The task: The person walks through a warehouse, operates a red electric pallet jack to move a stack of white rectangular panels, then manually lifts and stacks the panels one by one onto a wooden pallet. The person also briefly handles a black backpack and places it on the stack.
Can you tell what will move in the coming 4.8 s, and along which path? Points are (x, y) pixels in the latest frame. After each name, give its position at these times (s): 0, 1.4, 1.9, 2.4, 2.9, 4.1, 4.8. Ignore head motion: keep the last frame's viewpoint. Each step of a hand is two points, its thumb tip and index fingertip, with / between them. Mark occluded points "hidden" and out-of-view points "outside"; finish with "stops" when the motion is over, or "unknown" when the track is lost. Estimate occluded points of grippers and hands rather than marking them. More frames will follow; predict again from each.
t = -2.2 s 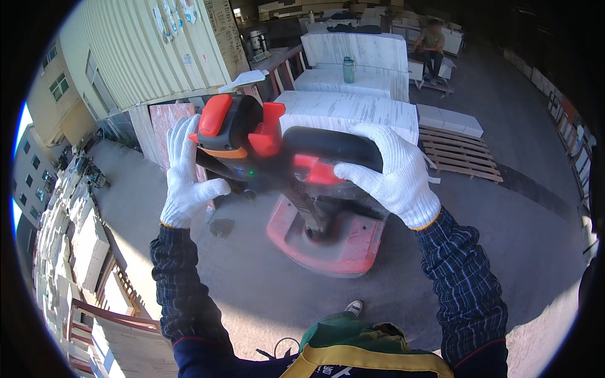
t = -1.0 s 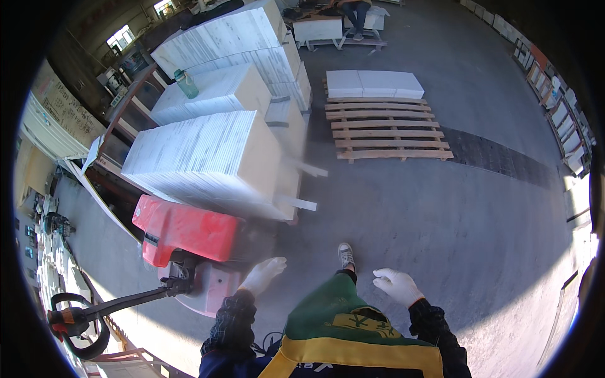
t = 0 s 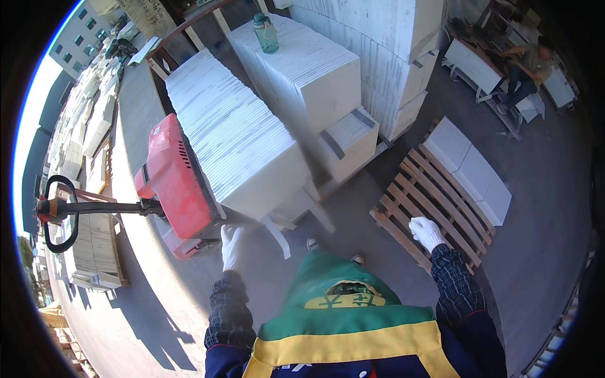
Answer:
bunch of white marble panels: hidden (265, 179) (273, 188) (268, 183) (272, 186) (299, 217) (295, 213)
left hand: (240, 231)/(226, 225) (226, 203)/(220, 204) (230, 214)/(220, 218) (224, 209)/(219, 214) (225, 210)/(218, 213) (264, 236)/(258, 227) (257, 232)/(257, 229)
right hand: (408, 226)/(409, 224) (296, 162)/(305, 145) (308, 177)/(307, 150) (301, 168)/(304, 152) (299, 169)/(301, 150) (330, 180)/(329, 181) (331, 182)/(330, 183)

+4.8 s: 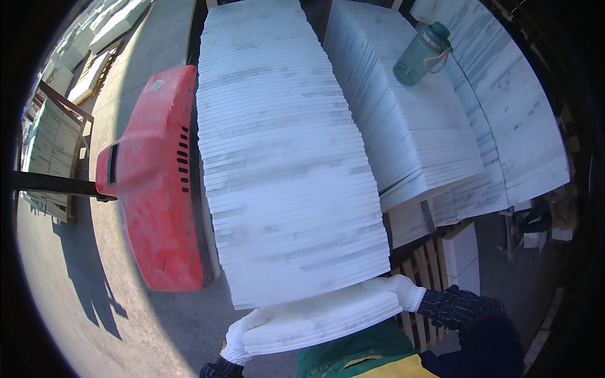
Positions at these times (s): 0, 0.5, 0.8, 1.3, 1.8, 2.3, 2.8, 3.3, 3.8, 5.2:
bunch of white marble panels: (320, 319) (343, 325) (340, 253) (321, 152) (296, 132) (294, 136) (292, 136) (294, 135) (294, 146) (302, 140)
left hand: (268, 333)/(266, 321) outside/(219, 347) (245, 293)/(241, 275) (218, 146)/(227, 148) (212, 129)/(222, 133) (218, 137)/(219, 135) (211, 136)/(217, 133) (216, 137)/(215, 144) (259, 80)/(258, 83) (239, 271)/(244, 268)
right hand: (371, 295)/(365, 285) (442, 310)/(421, 275) (417, 200)/(400, 203) (378, 111)/(361, 128) (352, 97)/(339, 112) (348, 110)/(342, 127) (345, 115)/(342, 127) (348, 114)/(343, 125) (356, 99)/(353, 114) (364, 251)/(376, 228)

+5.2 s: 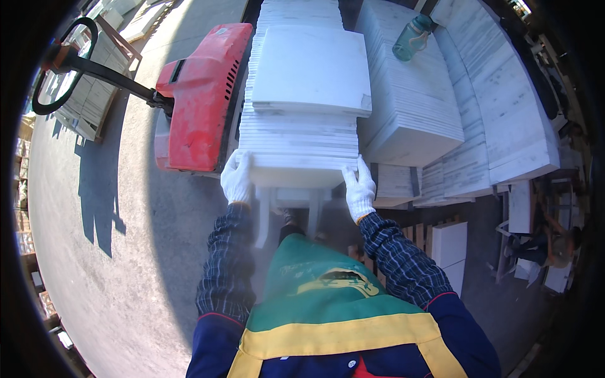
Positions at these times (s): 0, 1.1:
left hand: (246, 152)/(250, 154) (249, 165)/(235, 157)

